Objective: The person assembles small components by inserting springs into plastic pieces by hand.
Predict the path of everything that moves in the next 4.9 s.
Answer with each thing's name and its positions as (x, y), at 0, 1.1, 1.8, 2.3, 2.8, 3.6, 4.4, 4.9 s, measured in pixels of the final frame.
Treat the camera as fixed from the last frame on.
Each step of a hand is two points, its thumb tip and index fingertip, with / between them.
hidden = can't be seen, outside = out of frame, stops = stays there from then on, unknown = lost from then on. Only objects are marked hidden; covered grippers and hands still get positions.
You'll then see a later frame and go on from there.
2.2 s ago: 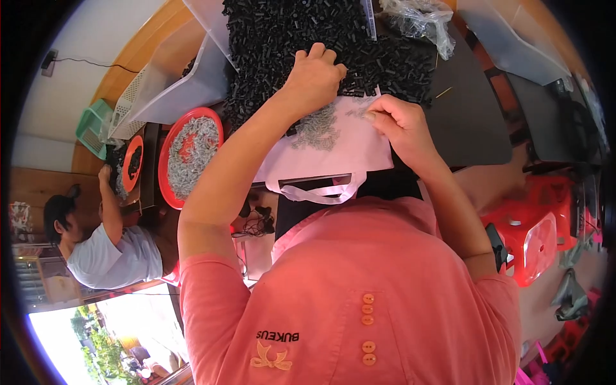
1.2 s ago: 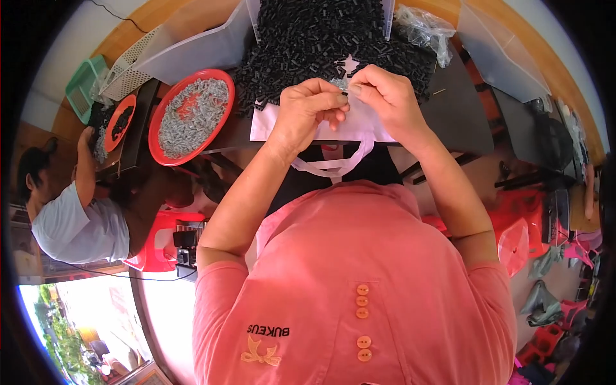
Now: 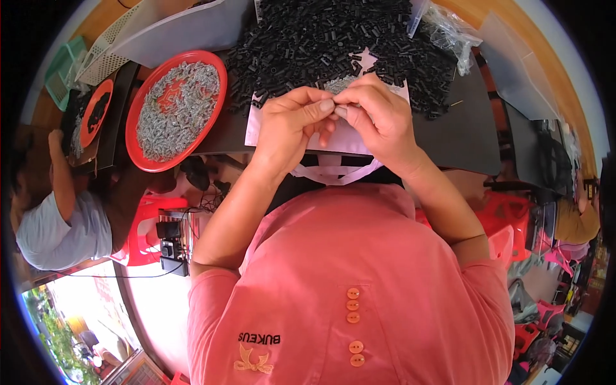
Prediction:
black plastic housing piece: (334, 102) (334, 115) (335, 115) (336, 116) (336, 115) (334, 105) stops
small black plastic insert: hidden hidden hidden hidden hidden (344, 81) (337, 97) (338, 100)
left hand: (329, 102)/(335, 101) (333, 116)/(335, 109) (333, 117)/(336, 110) (334, 118)/(337, 110) (334, 118)/(337, 110) (332, 109)/(333, 104) stops
right hand: (345, 106)/(344, 101) (396, 49)/(390, 44) (381, 50)/(373, 44) (372, 46)/(366, 42) (364, 50)/(358, 47) (347, 87)/(351, 84) (347, 95)/(336, 92) (350, 98)/(336, 92)

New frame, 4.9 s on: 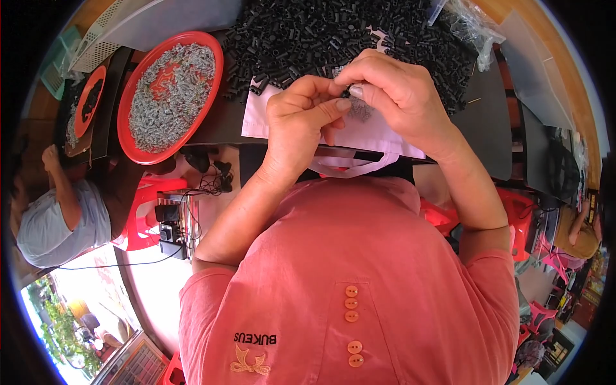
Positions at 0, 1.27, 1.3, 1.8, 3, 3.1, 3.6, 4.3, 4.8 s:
black plastic housing piece: (346, 94) (345, 95) (346, 93) (346, 91) (343, 103) (342, 107) hidden hidden hidden
left hand: (345, 100)/(343, 92) (342, 98)/(341, 93) (342, 97)/(340, 93) (340, 97)/(342, 93) (340, 107)/(343, 105) (339, 109)/(343, 108) (294, 50)/(293, 48) (373, 71)/(380, 65) (373, 61)/(370, 57)
right hand: (362, 87)/(347, 80) (364, 98)/(347, 71) (366, 99)/(350, 68) (353, 103)/(353, 82) (343, 110)/(356, 108) (342, 115)/(357, 114) (393, 99)/(400, 87) (399, 97)/(398, 93) (385, 94)/(387, 90)

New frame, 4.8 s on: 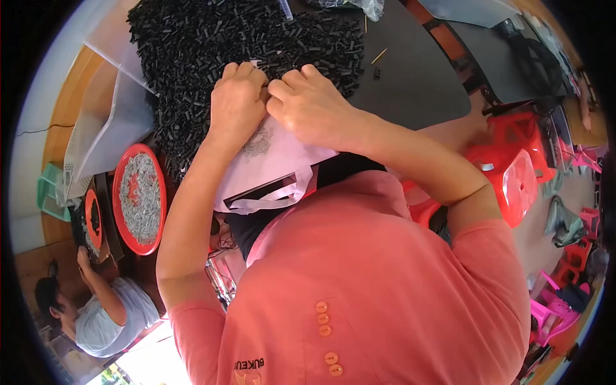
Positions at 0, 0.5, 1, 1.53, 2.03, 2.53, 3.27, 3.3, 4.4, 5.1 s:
black plastic housing piece: hidden (262, 94) (240, 121) (235, 133) (245, 122) (257, 117) (253, 129) (253, 131) (246, 139) (239, 131)
left hand: (264, 89)/(260, 87) (261, 102)/(256, 101) (238, 130)/(235, 124) (234, 138)/(229, 127) (246, 129)/(241, 122) (252, 123)/(250, 121) (246, 131)/(247, 127) (245, 132)/(246, 128) (244, 144)/(227, 129) (241, 141)/(235, 131)
right hand: (285, 113)/(285, 108) (286, 104)/(281, 99) (262, 112)/(256, 109) (254, 107)/(245, 103) (249, 113)/(240, 106) (260, 110)/(249, 99) (262, 125)/(251, 123) (261, 125)/(250, 124) (253, 139)/(250, 135) (257, 76)/(255, 71)

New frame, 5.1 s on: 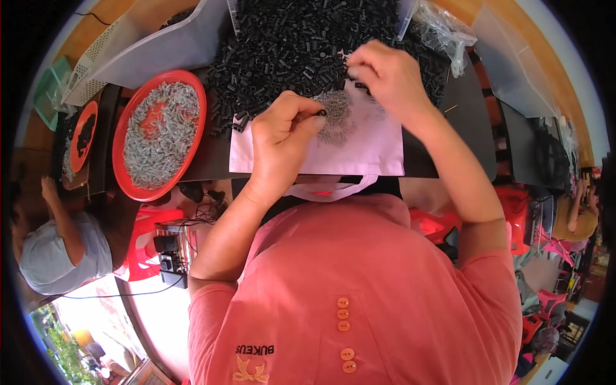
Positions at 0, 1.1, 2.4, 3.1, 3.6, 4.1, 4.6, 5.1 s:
black plastic housing piece: (322, 113) (310, 103) (300, 101) (303, 99) (305, 104) (304, 102) (307, 107) hidden
left hand: (318, 122)/(319, 110) (310, 113)/(308, 101) (304, 104)/(302, 97) (305, 104)/(303, 97) (309, 112)/(308, 106) (302, 109)/(301, 105) (309, 114)/(310, 116) (216, 16)/(216, 15)
right hand: (354, 71)/(354, 66) (351, 55)/(351, 50) (304, 94)/(299, 88) (309, 95)/(307, 91) (315, 100)/(314, 95) (312, 112)/(308, 97) (315, 119)/(308, 99) (357, 56)/(363, 33)

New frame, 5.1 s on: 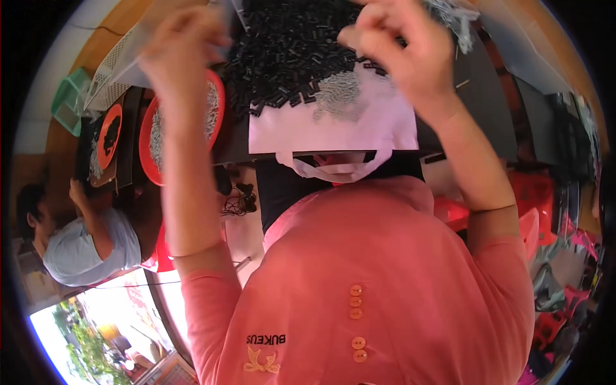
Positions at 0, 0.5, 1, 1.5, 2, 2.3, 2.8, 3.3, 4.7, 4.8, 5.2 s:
black plastic housing piece: hidden hidden hidden hidden hidden (385, 72) (365, 85) (368, 88) (354, 95) stops
left hand: (214, 20)/(214, 20) (363, 96)/(364, 83) (383, 77)/(380, 82) (378, 66)/(377, 62) (373, 61)/(367, 58) (385, 79)/(381, 79) (363, 87)/(359, 85) (368, 95)/(363, 89) (356, 104)/(353, 97) stops
right hand: (348, 36)/(349, 14) (401, 65)/(401, 59) (400, 83)/(397, 72) (410, 82)/(411, 78) (414, 78)/(413, 73) (395, 72)/(392, 69) (374, 76)/(372, 73) (376, 77)/(372, 73) (366, 92)/(364, 87) stops

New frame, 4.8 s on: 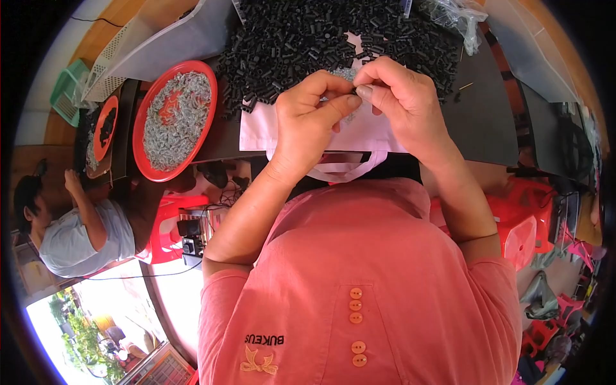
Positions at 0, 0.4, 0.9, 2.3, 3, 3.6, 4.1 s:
black plastic housing piece: (353, 91) (353, 94) (302, 82) (311, 87) (310, 94) stops
left hand: (354, 100)/(351, 94) (352, 97)/(352, 90) (300, 86)/(301, 79) (299, 100)/(297, 90) (310, 100)/(311, 83) (310, 103)/(312, 88) (312, 104)/(312, 88)
right hand: (367, 90)/(365, 84) (368, 91)/(363, 86) (335, 196)/(301, 186) (277, 268)/(210, 242) (383, 327)/(311, 281) (386, 33)/(380, 28) (388, 34)/(377, 29)

